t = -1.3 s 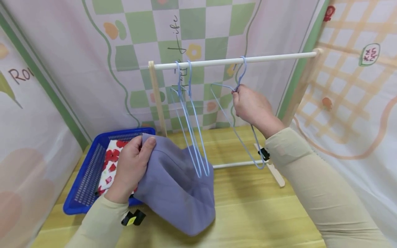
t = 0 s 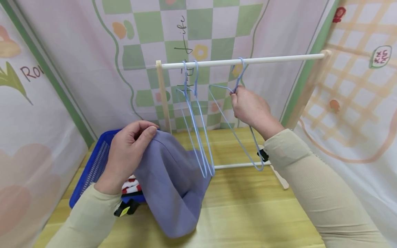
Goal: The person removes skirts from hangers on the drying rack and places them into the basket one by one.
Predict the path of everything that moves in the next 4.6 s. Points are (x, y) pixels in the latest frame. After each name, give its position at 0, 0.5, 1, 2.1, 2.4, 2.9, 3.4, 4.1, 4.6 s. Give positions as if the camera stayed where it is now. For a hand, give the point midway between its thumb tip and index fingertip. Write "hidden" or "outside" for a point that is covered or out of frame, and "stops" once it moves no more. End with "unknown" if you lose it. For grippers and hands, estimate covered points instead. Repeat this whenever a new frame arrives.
purple skirt: (172, 181) (167, 181) (165, 181) (166, 177) (163, 174) (156, 166) (152, 161) (144, 175) (130, 169)
left hand: (165, 128) (168, 137) (167, 138) (159, 127) (156, 126) (153, 115) (149, 105) (151, 100) (139, 98)

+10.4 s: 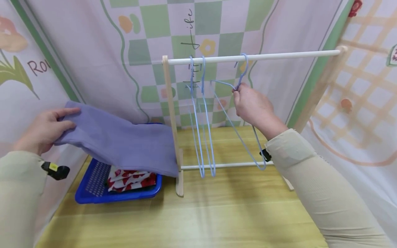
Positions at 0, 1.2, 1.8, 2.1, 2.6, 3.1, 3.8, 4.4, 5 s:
purple skirt: hidden (119, 150) (115, 155) (114, 155) (120, 156) (126, 157) (138, 159) (136, 158) (133, 158)

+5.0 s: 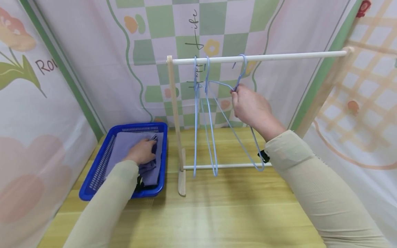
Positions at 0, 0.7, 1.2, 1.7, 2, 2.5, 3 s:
light blue wire hanger: (238, 118) (236, 119) (233, 119) (227, 121) (223, 122) (214, 122) (208, 124)
left hand: (163, 148) (165, 147) (163, 148) (165, 145) (167, 143) (171, 141) (171, 142)
right hand: (241, 94) (240, 95) (237, 96) (232, 96) (225, 96) (210, 99) (206, 102)

